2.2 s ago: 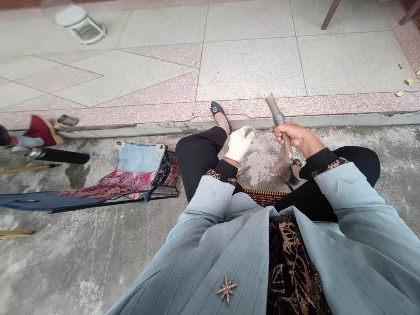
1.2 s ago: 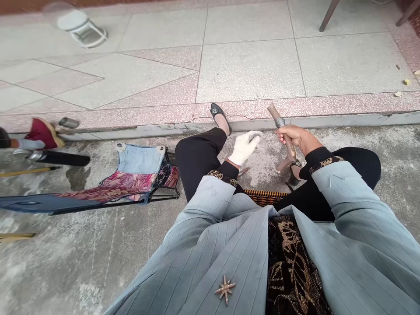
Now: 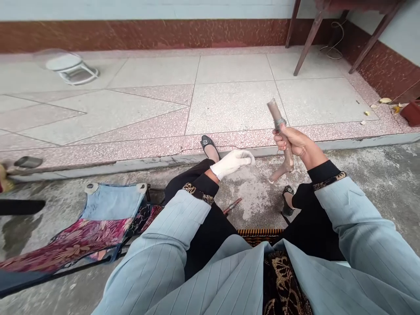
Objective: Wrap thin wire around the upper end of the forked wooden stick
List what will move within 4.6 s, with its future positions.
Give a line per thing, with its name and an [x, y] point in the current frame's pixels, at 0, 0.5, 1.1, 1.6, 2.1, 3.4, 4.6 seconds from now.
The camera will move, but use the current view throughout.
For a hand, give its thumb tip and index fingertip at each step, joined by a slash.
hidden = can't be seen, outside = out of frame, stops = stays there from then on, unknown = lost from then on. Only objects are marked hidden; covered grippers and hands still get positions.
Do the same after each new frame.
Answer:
forked wooden stick: [284, 140] [276, 158] [269, 146] [277, 136] [275, 137] [265, 147] [275, 153]
small coil of thin wire: [248, 158] [244, 153] [256, 157] [257, 152] [263, 151] [255, 154] hidden
left hand: [254, 161]/[254, 165] [248, 156]/[249, 157] [262, 153]/[263, 159] [263, 152]/[265, 150] [267, 154]/[272, 154] [258, 142]/[258, 148] [254, 158]/[255, 156]
right hand: [273, 125]/[274, 135] [279, 158]/[283, 163] [261, 140]/[266, 146] [264, 126]/[270, 128] [264, 125]/[268, 129] [252, 151]/[259, 146] [264, 159]/[272, 155]

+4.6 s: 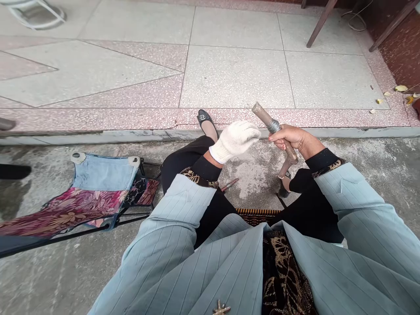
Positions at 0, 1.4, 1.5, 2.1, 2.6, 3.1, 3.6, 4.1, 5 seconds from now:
forked wooden stick: [281, 136] [283, 140] [283, 140] [283, 141] [280, 136] [288, 128] [280, 137] [281, 144] [281, 158]
small coil of thin wire: hidden hidden hidden hidden [248, 137] [243, 142] [256, 136] [252, 153] [259, 166]
right hand: [268, 142]/[277, 138] [271, 138]/[280, 134] [270, 139]/[280, 134] [272, 141]/[279, 138] [268, 140]/[271, 136] [275, 125]/[280, 124] [264, 138]/[272, 134] [269, 137]/[272, 138] [272, 165]/[278, 161]

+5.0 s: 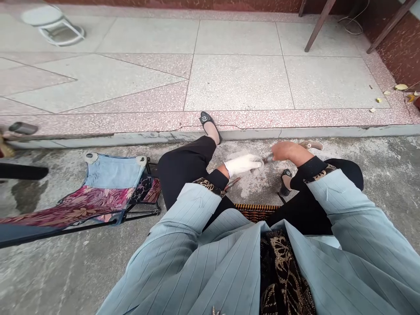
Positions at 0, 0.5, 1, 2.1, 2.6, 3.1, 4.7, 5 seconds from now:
forked wooden stick: [279, 154] [270, 135] [274, 131] [276, 135] [269, 135] [274, 139] [269, 158] [275, 154]
small coil of thin wire: [257, 161] [253, 149] [251, 145] [258, 144] [257, 144] [253, 145] [248, 147] [252, 147]
left hand: [263, 165]/[261, 168] [258, 142]/[260, 148] [256, 141]/[259, 143] [262, 146]/[262, 141] [265, 142]/[265, 147] [256, 146]/[256, 146] [249, 145]/[249, 146] [255, 152]/[253, 154]
right hand: [271, 161]/[276, 156] [257, 133]/[263, 132] [264, 119]/[266, 124] [269, 112]/[272, 121] [260, 120]/[263, 126] [268, 122]/[270, 126] [265, 158]/[273, 163] [266, 162]/[278, 159]

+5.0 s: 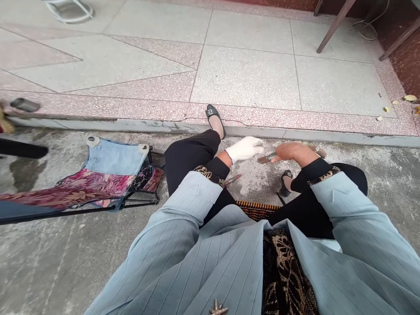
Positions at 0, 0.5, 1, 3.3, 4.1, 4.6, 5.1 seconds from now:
forked wooden stick: [281, 155] [279, 138] [281, 156] [285, 146] [283, 161] [281, 137] [282, 155]
right hand: [271, 162]/[284, 160] [273, 136]/[280, 142] [279, 154]/[286, 159] [276, 145]/[284, 148] [277, 163]/[290, 166] [273, 135]/[277, 144] [280, 155]/[288, 160]

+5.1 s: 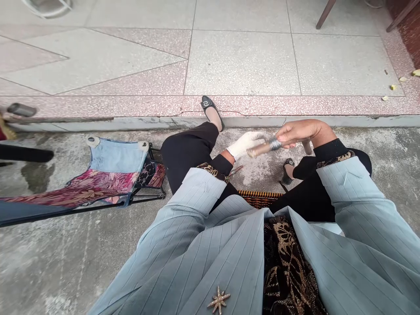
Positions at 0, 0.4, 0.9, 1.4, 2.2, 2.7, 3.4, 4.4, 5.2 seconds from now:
forked wooden stick: [280, 142] [284, 131] [277, 132] [286, 140] [277, 149] [283, 115] [256, 111] [268, 98] [273, 95]
small coil of thin wire: [261, 138] [262, 144] [264, 142] [263, 145] [258, 134] [256, 133] [238, 107] [247, 112] [252, 116]
left hand: [264, 142]/[264, 143] [267, 148]/[265, 151] [270, 144]/[267, 148] [267, 149]/[264, 152] [262, 137]/[262, 140] [260, 132]/[261, 139] [239, 109]/[241, 112] [253, 114]/[250, 121] [258, 115]/[256, 124]
right hand: [277, 142]/[286, 147] [274, 131]/[283, 132] [269, 129]/[280, 138] [274, 146]/[284, 147] [273, 152]/[288, 151] [272, 109]/[279, 122] [254, 108]/[263, 119] [263, 88]/[266, 105] [265, 76]/[269, 95]

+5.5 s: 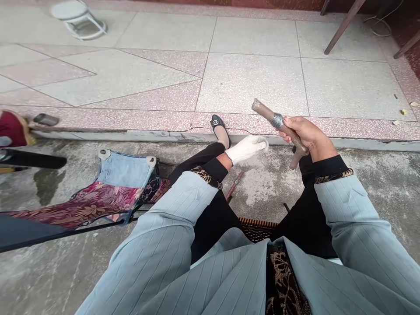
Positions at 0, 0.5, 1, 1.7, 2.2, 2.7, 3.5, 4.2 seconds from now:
forked wooden stick: [285, 129] [280, 139] [282, 130] [280, 159] [283, 130] [280, 150] [287, 129] [280, 154]
left hand: [269, 145]/[267, 152] [266, 149]/[262, 154] [270, 145]/[265, 151] [259, 143]/[259, 147] [269, 147]/[266, 152] [261, 142]/[261, 149] [268, 149]/[266, 154] [262, 145]/[263, 148]
right hand: [281, 119]/[283, 132] [275, 140]/[283, 144] [274, 116]/[279, 129] [277, 160]/[288, 163] [274, 115]/[278, 128] [279, 149]/[285, 157] [280, 111]/[282, 125] [277, 154]/[285, 159]

